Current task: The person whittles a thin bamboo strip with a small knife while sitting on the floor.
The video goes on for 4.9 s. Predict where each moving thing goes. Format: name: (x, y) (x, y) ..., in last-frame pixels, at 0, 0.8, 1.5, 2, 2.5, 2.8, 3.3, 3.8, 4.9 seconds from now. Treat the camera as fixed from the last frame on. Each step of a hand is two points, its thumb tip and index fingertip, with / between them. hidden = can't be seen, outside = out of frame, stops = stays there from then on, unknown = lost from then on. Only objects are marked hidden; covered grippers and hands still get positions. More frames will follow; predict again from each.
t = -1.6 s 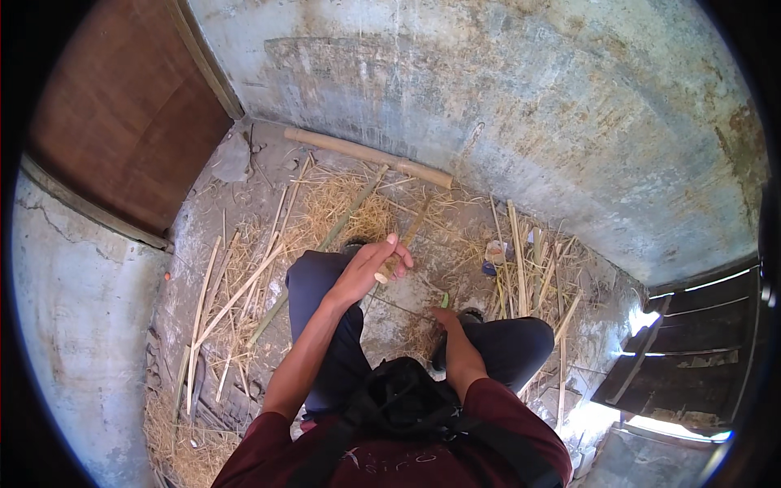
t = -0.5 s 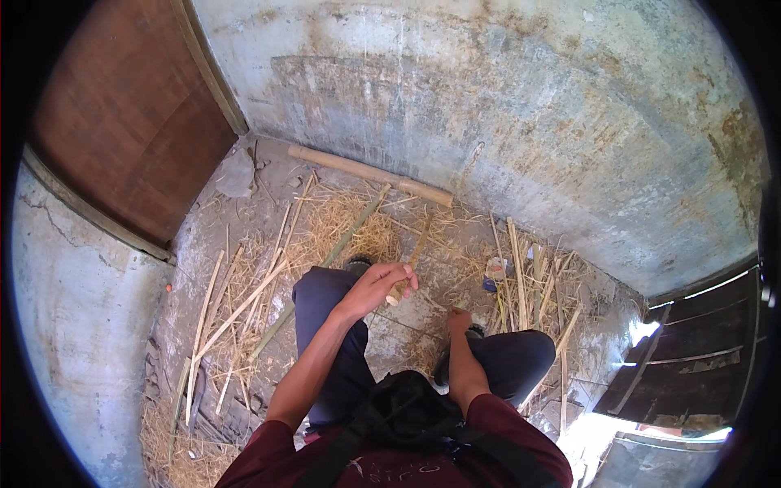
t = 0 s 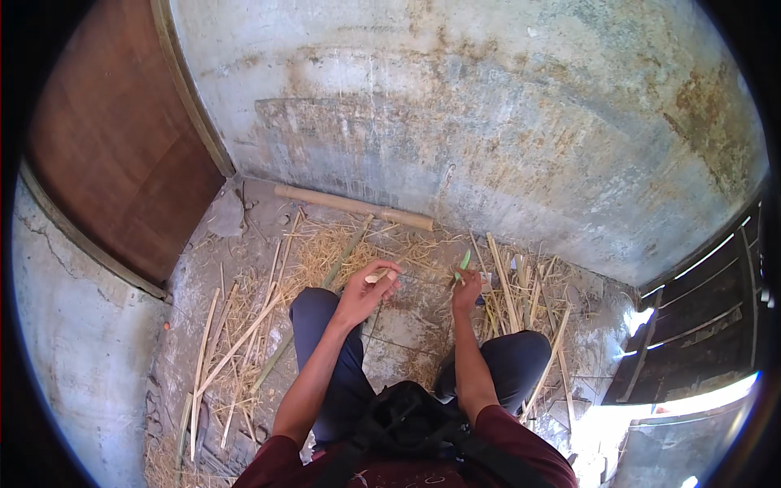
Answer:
thin pale bamboo strip: (388, 276) (345, 262) (392, 269) (414, 267) (435, 274) (435, 250) (431, 256) stops
small green-handled knife: (464, 262) (486, 234) (469, 240) (480, 240) (477, 232) (477, 238) (440, 250) (433, 254) (449, 249)
left hand: (392, 276)/(399, 271) (250, 263)/(269, 260) (255, 301)/(279, 289) (392, 309)/(376, 275) (412, 292)/(412, 309) (432, 262)/(436, 277) (427, 268)/(430, 282) (423, 269)/(422, 278) (417, 289)/(412, 291)
right hand: (463, 281)/(460, 267) (473, 233)/(475, 236) (457, 254)/(468, 243) (469, 249)/(479, 235) (470, 256)/(479, 229) (482, 251)/(488, 238) (454, 268)/(458, 254) (445, 265)/(451, 257) (456, 259)/(463, 255)

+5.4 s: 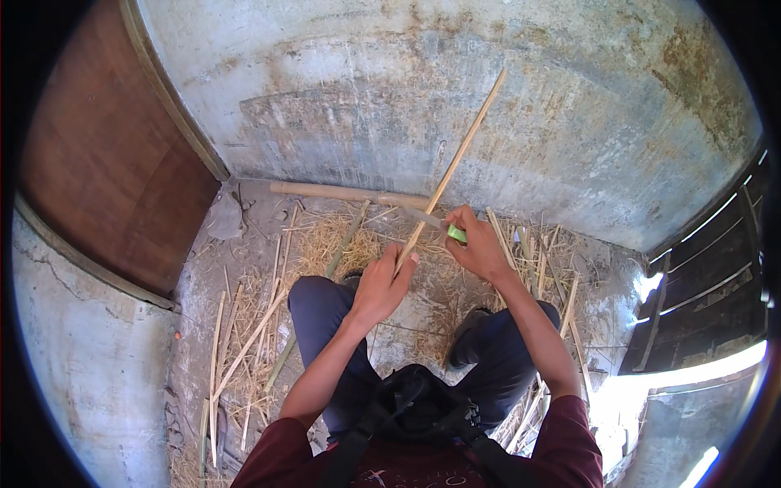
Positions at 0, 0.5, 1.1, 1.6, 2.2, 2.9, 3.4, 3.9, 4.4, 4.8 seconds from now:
thin pale bamboo strip: (421, 227) (435, 230) (439, 226) (434, 239) (437, 254) (423, 265) (415, 280) (414, 271) (427, 274) (421, 279)
small green-handled knife: (438, 224) (435, 241) (441, 236) (446, 229) (488, 184) (466, 212) (472, 208) (497, 199) (510, 189) (492, 185)
left hand: (414, 256)/(402, 262) (426, 262)/(414, 265) (426, 261)/(420, 269) (422, 275)/(413, 278) (413, 302)/(403, 303) (396, 319)/(387, 320) (383, 341)/(374, 340) (388, 321)/(385, 326) (394, 322)/(394, 333) (430, 255)/(434, 246)
right hand: (451, 235)/(451, 228) (451, 246)/(442, 235) (454, 243)/(445, 228) (463, 230)/(455, 215) (497, 204)/(492, 188) (485, 214)/(478, 204) (491, 205)/(486, 200) (490, 200)/(495, 187) (484, 193)/(482, 191) (466, 202)/(470, 200)

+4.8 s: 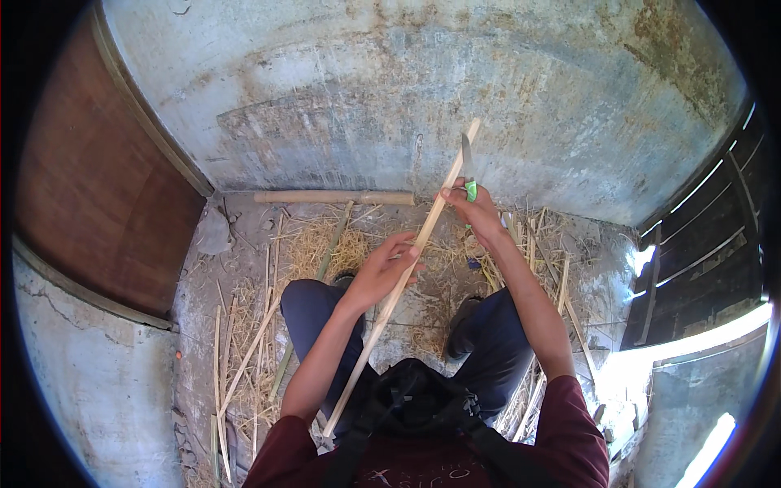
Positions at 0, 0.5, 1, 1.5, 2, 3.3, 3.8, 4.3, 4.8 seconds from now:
thin pale bamboo strip: (406, 273) (391, 281) (386, 283) (386, 286) (389, 290) (399, 275) (399, 279) (402, 269) (402, 272)
small green-handled knife: (469, 173) (442, 194) (416, 207) (413, 225) (421, 220) (442, 200) (478, 179) (451, 194) (442, 206)
left hand: (412, 248)/(416, 239) (405, 239)/(415, 244) (406, 243)/(414, 249) (404, 248)/(407, 255) (408, 254)/(412, 261) (405, 277)/(399, 277) (403, 287)/(396, 288) (399, 274)/(394, 282) (398, 274)/(398, 288)
right hand: (444, 193)/(448, 190) (446, 203)/(453, 191) (435, 221)/(431, 209) (430, 236)/(427, 229) (439, 229)/(434, 222) (454, 206)/(453, 202) (479, 190)/(481, 187) (455, 206)/(457, 199) (447, 212)/(450, 207)

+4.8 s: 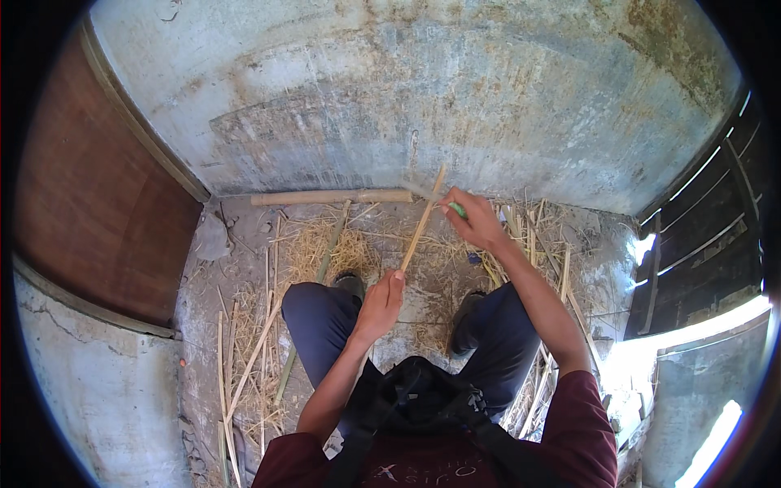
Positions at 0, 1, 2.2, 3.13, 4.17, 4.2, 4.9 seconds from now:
thin pale bamboo strip: (402, 271) (395, 280) (386, 286) (388, 280) (376, 280) stops
small green-handled knife: (439, 203) (433, 199) (416, 218) (456, 182) (399, 238) (399, 236) (404, 227)
left hand: (398, 274)/(398, 287) (392, 279)/(398, 300) (384, 285)/(390, 308) (389, 281)/(396, 299) (376, 266)/(385, 289) (377, 267)/(386, 289) (388, 269)/(384, 280)
right hand: (445, 208)/(448, 204) (444, 211)/(443, 206) (434, 224)/(433, 220) (461, 193)/(463, 186) (415, 250)/(411, 243) (415, 250)/(411, 242) (416, 238)/(418, 234)

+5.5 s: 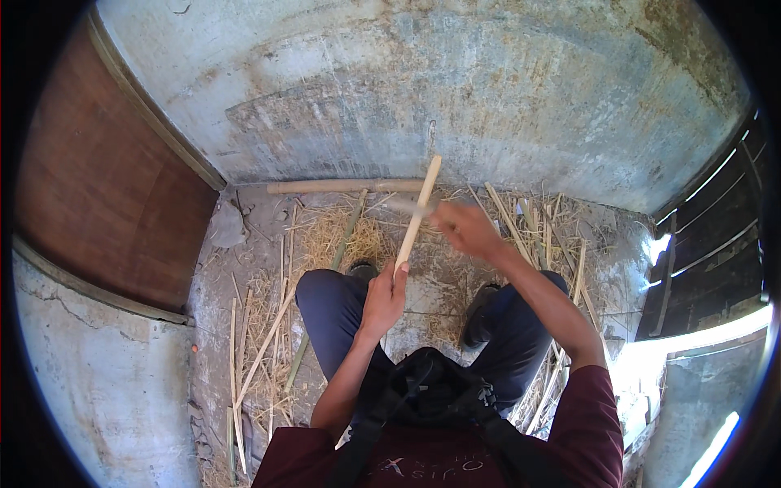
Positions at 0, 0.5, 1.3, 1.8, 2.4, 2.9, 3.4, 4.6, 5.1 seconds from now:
small green-handled knife: (423, 211) (423, 206) (432, 193) (430, 202) (415, 226) (425, 213) (425, 214) (432, 197) (426, 206)
right hand: (433, 226)/(437, 222) (436, 220)/(437, 217) (444, 206)/(442, 203) (441, 212)/(443, 208) (431, 237)/(432, 231) (436, 224)/(436, 219) (437, 224)/(437, 220) (442, 209)/(442, 207) (439, 216)/(439, 212)

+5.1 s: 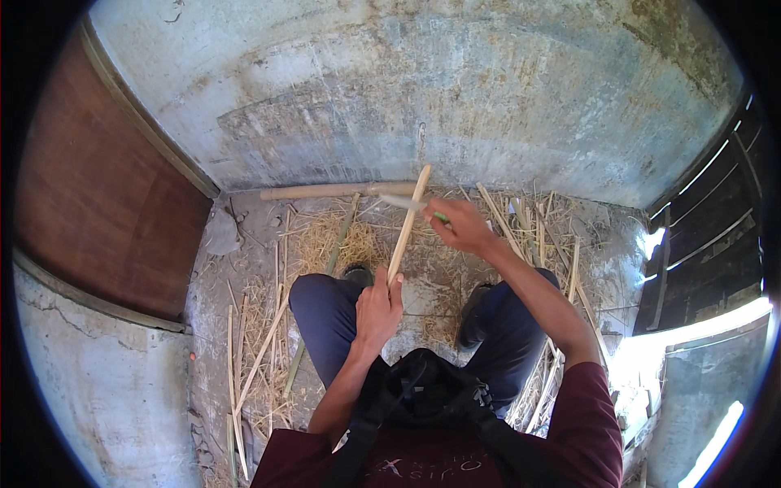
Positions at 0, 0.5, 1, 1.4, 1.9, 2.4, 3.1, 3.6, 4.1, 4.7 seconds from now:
small green-handled knife: (417, 207) (416, 208) (434, 183) (441, 186) (451, 173) (447, 180) (470, 170) (488, 161) (496, 154) (495, 152)
left hand: (399, 278)/(388, 285) (399, 279)/(388, 285) (403, 281)/(391, 287) (401, 286)/(390, 292) (398, 276)/(389, 282) (396, 270)/(408, 283) stops
right hand: (430, 217)/(430, 213) (434, 211)/(435, 207) (442, 202)/(441, 197) (447, 200)/(446, 196) (454, 187)/(459, 175) (442, 191)/(444, 175) (458, 179)/(448, 168) (475, 165)/(464, 160) (480, 162)/(473, 156) (479, 162)/(474, 161)

